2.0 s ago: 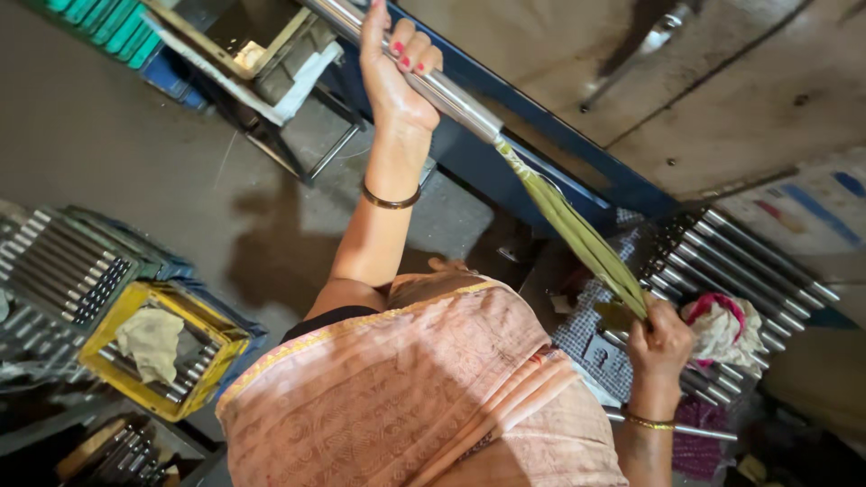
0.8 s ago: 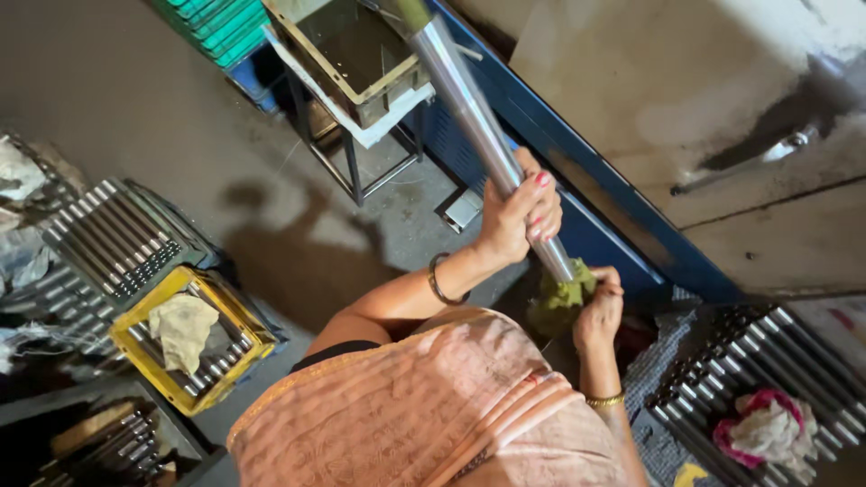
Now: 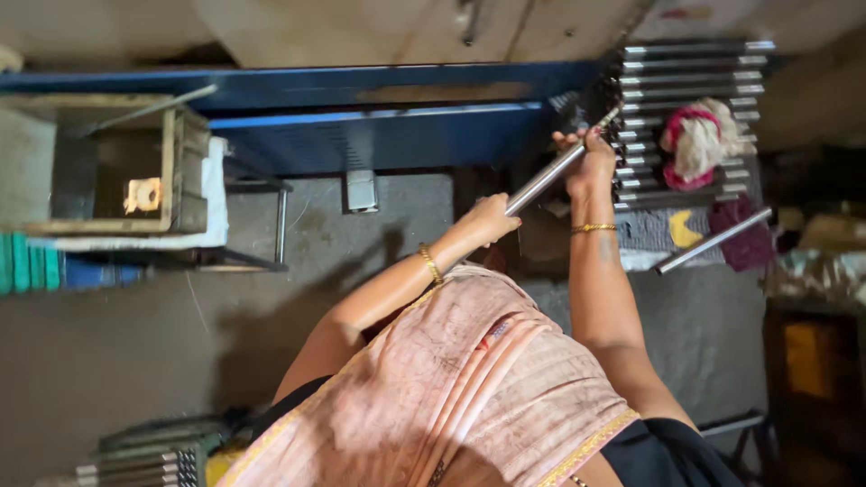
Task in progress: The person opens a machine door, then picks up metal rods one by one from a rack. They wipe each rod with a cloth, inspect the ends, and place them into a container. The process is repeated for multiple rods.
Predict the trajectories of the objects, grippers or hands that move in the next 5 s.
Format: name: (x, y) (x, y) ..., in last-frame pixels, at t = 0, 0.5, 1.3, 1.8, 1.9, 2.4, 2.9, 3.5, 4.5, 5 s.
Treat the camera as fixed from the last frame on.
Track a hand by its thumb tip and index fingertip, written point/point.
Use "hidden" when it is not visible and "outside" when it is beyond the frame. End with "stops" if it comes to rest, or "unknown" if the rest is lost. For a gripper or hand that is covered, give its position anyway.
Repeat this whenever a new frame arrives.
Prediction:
shiny steel tube: (520, 200) (562, 220) (465, 189) (494, 151) (489, 155) (451, 178) (400, 235) (382, 283) (353, 268) (345, 269)
cleaning rod with green cloth: (604, 124) (725, 182) (728, 228) (702, 159) (700, 158) (713, 148) stops
left hand: (520, 220)/(510, 211) (565, 233)/(557, 218) (479, 198)/(470, 189) (504, 163)/(488, 154) (495, 163)/(487, 149) (450, 188)/(450, 176) (400, 243)/(391, 236) (419, 266)/(407, 244) (329, 233)/(345, 237) (330, 240)/(352, 240)
right hand: (599, 120)/(589, 126) (784, 169)/(754, 157) (793, 196)/(774, 191) (699, 135)/(715, 127) (696, 140)/(719, 135) (536, 156)/(530, 118) (434, 242)/(417, 211) (388, 314)/(361, 288) (353, 300)/(330, 279) (340, 309)/(320, 287)

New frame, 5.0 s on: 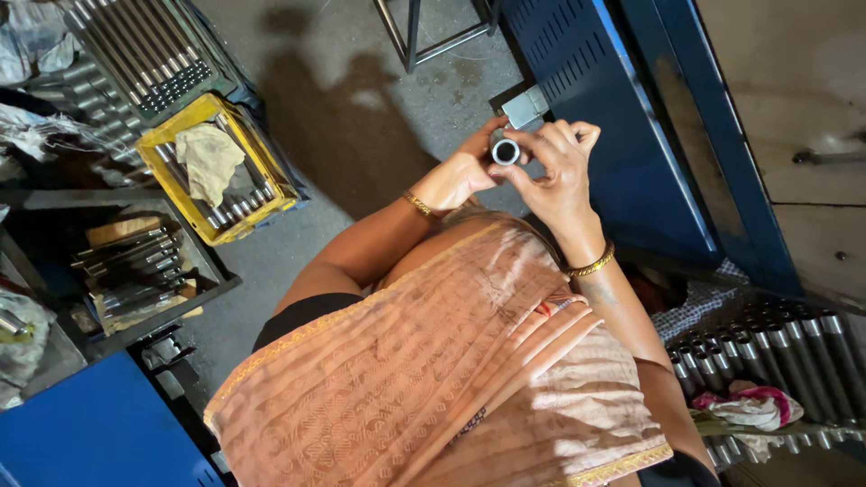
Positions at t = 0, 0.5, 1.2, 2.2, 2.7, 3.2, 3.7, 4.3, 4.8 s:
shiny steel tube: (503, 147) (467, 96) outside outside outside hidden hidden hidden hidden
left hand: (506, 113)/(520, 136) (479, 76)/(478, 88) outside outside outside outside (452, 82)/(458, 75) (531, 183)/(543, 179) (612, 301)/(615, 293)
right hand: (488, 168)/(504, 137) (539, 140)/(533, 112) outside outside outside outside (587, 41)/(596, 28) (633, 279)/(642, 281) (736, 394)/(766, 419)

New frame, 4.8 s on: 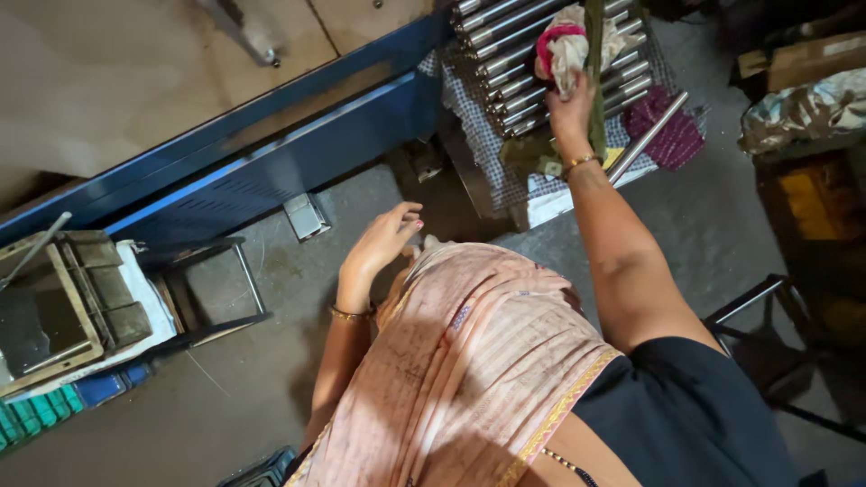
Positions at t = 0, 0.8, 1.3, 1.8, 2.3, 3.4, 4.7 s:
shiny steel tube: (645, 139) (645, 139) (640, 145) (644, 150) (668, 131) (546, 117) (469, 145)
white and pink rag: (571, 49) (524, 53) (485, 148) (518, 159) (556, 161) (479, 86) (530, 185)
left hand: (418, 224)/(417, 211) (470, 155)/(459, 133) (483, 150)/(485, 137) (512, 132)/(525, 141) (554, 128)/(563, 139) (444, 42)/(475, 38) (492, 164)/(505, 130)
right hand: (542, 76)/(570, 47) (550, 56)/(539, 41) (603, 136)/(623, 132) (624, 152)/(624, 150) (677, 157)/(649, 139) (569, 190)/(555, 133) (527, 201)/(521, 174)

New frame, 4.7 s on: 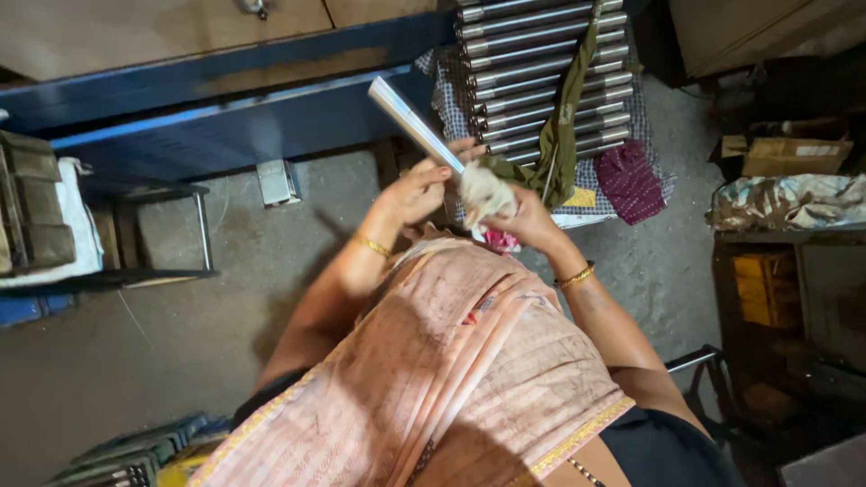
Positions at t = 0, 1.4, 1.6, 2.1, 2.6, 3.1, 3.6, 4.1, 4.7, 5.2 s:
shiny steel tube: (440, 152) (285, 165) (238, 161) (211, 175) (205, 173) (137, 194) (209, 175) (433, 119) (506, 186) (494, 181)
cleaning rod with green cloth: (568, 108) (566, 74) (509, 100) (450, 159) (431, 176) (449, 174) (443, 164) outside (618, 110) (593, 108)
white and pink rag: (489, 206) (598, 159) stops
left hand: (454, 175)/(477, 146) (260, 136)/(277, 158) (204, 126)/(225, 152) (179, 138)/(206, 163) (197, 116)/(216, 136) (75, 135)/(101, 158) (241, 110)/(253, 133) (467, 128)/(450, 110) (501, 184)/(503, 174) (503, 194)/(492, 179)
right hand: (484, 221)/(486, 193) (554, 121)/(557, 110) (542, 140)/(537, 122) (523, 161)/(495, 144) (468, 201)/(464, 168) (563, 160)/(553, 163) (490, 111)/(478, 114) outside (672, 45)/(679, 47) (575, 114)/(554, 113)

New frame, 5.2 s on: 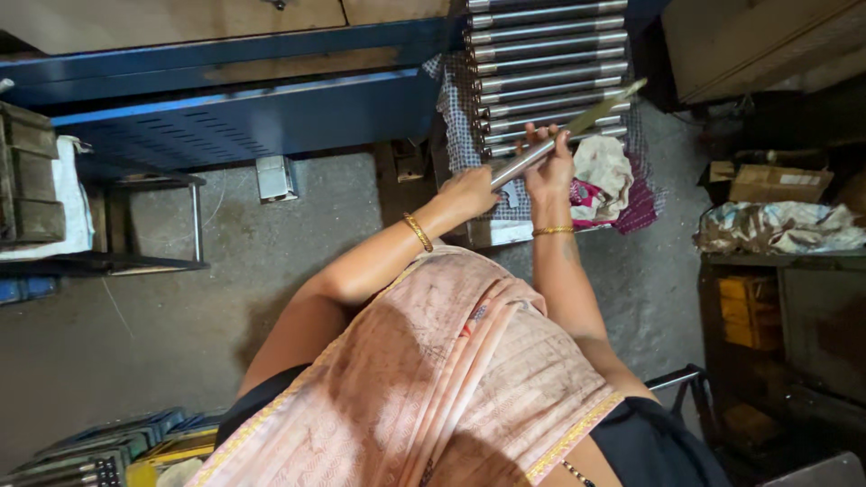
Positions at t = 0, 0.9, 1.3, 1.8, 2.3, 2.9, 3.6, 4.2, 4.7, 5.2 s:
shiny steel tube: (490, 183) (323, 241) (360, 183) (365, 193) (256, 244) (151, 273) (133, 306) (47, 328) (119, 301) (121, 298)
cleaning rod with green cloth: (590, 118) (565, 209) (565, 183) (525, 188) hidden hidden hidden hidden hidden hidden
left hand: (498, 199)/(487, 183) (356, 241)/(351, 229) (372, 191)/(359, 173) (361, 203)/(346, 172) (293, 227)/(285, 208) (186, 273)/(165, 253) (169, 306)/(141, 292) outside/(18, 332) (122, 272)/(136, 268) (124, 274)/(136, 272)
right hand: (572, 124)/(552, 122) (636, 164)/(627, 170) (585, 133)/(606, 144) (367, 215)/(347, 190) (237, 276)/(204, 253) (135, 297)/(100, 280) (115, 308)/(76, 291) (147, 281)/(89, 254) (57, 354)/(11, 340) (63, 337)/(17, 333)

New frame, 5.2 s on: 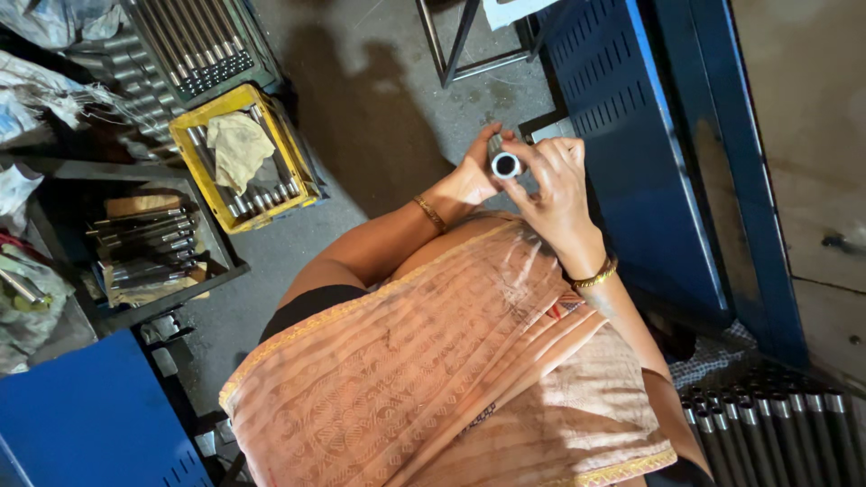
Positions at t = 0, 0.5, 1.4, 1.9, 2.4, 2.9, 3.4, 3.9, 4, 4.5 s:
shiny steel tube: (502, 157) (481, 101) outside outside outside outside stops
left hand: (500, 118)/(508, 134) (486, 76)/(488, 80) outside outside outside outside outside outside outside outside
right hand: (501, 174)/(509, 148) (568, 139)/(569, 113) (569, 10)/(564, 3) outside outside outside outside outside outside outside

